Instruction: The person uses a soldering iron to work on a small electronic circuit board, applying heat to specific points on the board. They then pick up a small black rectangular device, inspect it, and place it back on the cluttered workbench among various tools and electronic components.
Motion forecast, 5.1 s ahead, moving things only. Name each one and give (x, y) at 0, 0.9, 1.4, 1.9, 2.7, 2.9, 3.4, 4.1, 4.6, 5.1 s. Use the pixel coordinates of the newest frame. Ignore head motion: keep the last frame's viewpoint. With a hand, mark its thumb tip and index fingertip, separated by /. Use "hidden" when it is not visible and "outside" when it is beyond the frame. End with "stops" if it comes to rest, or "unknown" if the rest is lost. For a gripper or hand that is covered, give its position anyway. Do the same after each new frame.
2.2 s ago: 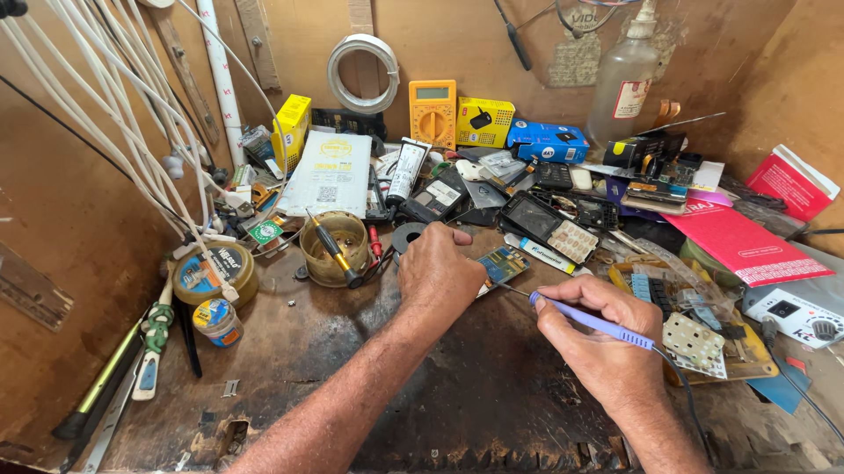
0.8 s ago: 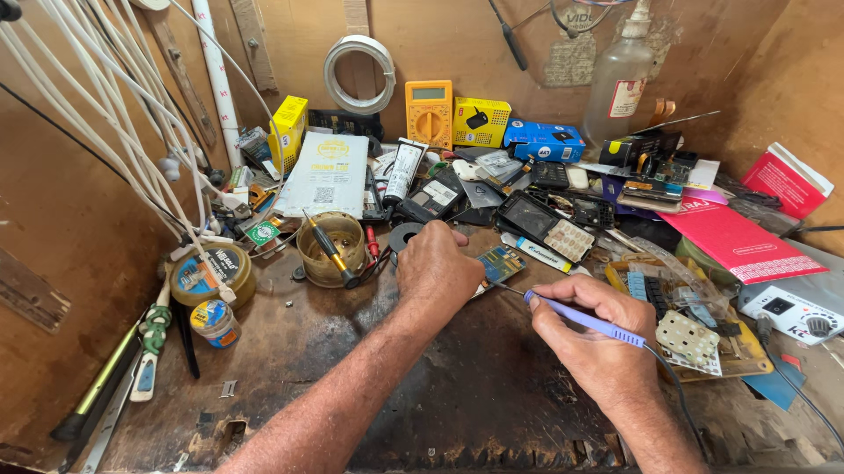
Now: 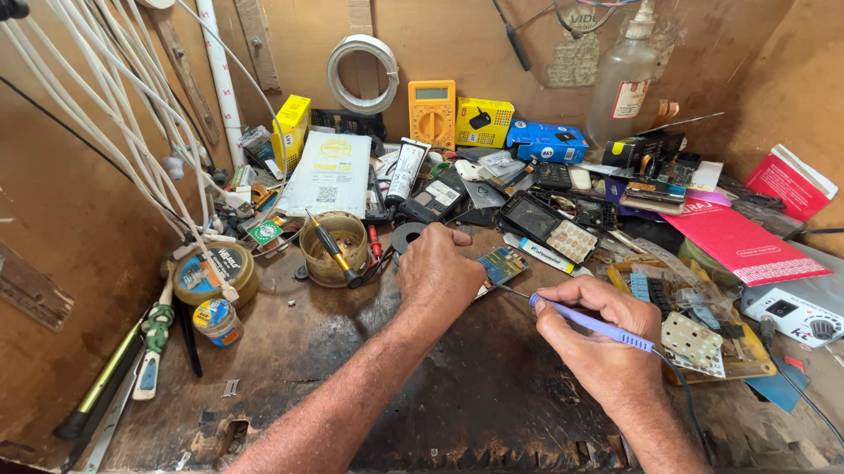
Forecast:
purple-handled soldering iron: (584, 321) (585, 321) (584, 321) (584, 320) (585, 321) (585, 321) (591, 314) (604, 306) (597, 308) (597, 315)
small black rectangular phone screen: hidden (462, 280) (458, 275) (455, 272) (457, 274) (455, 274) (445, 262) (482, 312) (463, 305) (454, 289)
left hand: (473, 269)/(462, 243) (487, 306)/(464, 255) (477, 294)/(458, 254) (470, 288)/(450, 254) (467, 288)/(448, 256) (467, 288)/(447, 255) (456, 274)/(438, 249) (477, 295)/(473, 288) (465, 298)/(447, 274) (458, 288)/(445, 255)
right hand: (540, 307)/(543, 298) (540, 308)/(544, 299) (539, 306)/(543, 298) (539, 306)/(543, 298) (539, 307)/(543, 298) (540, 307)/(542, 299) (546, 296)/(551, 288) (565, 288)/(567, 278) (555, 291)/(558, 279) (554, 307)/(553, 293)

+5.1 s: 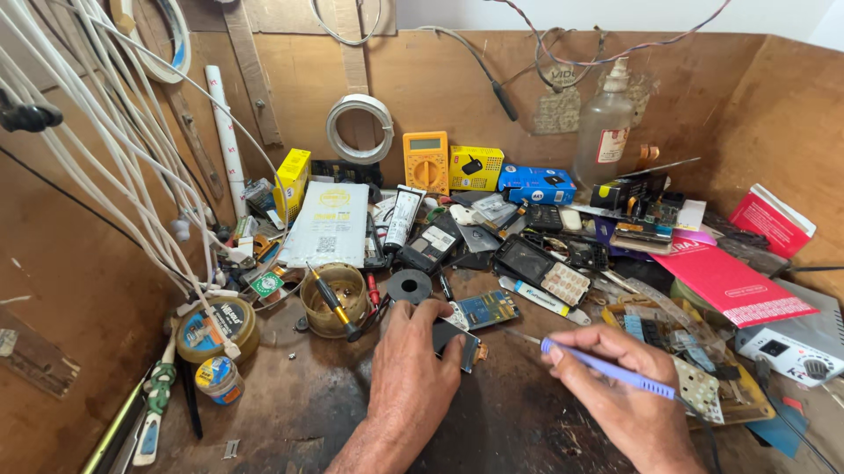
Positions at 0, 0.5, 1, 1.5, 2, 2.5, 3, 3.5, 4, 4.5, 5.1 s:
purple-handled soldering iron: (600, 366) (599, 382) (597, 384) stops
left hand: (460, 343)/(446, 309) (476, 353)/(453, 316) stops
right hand: (557, 359)/(554, 344) (553, 377)/(554, 369) stops

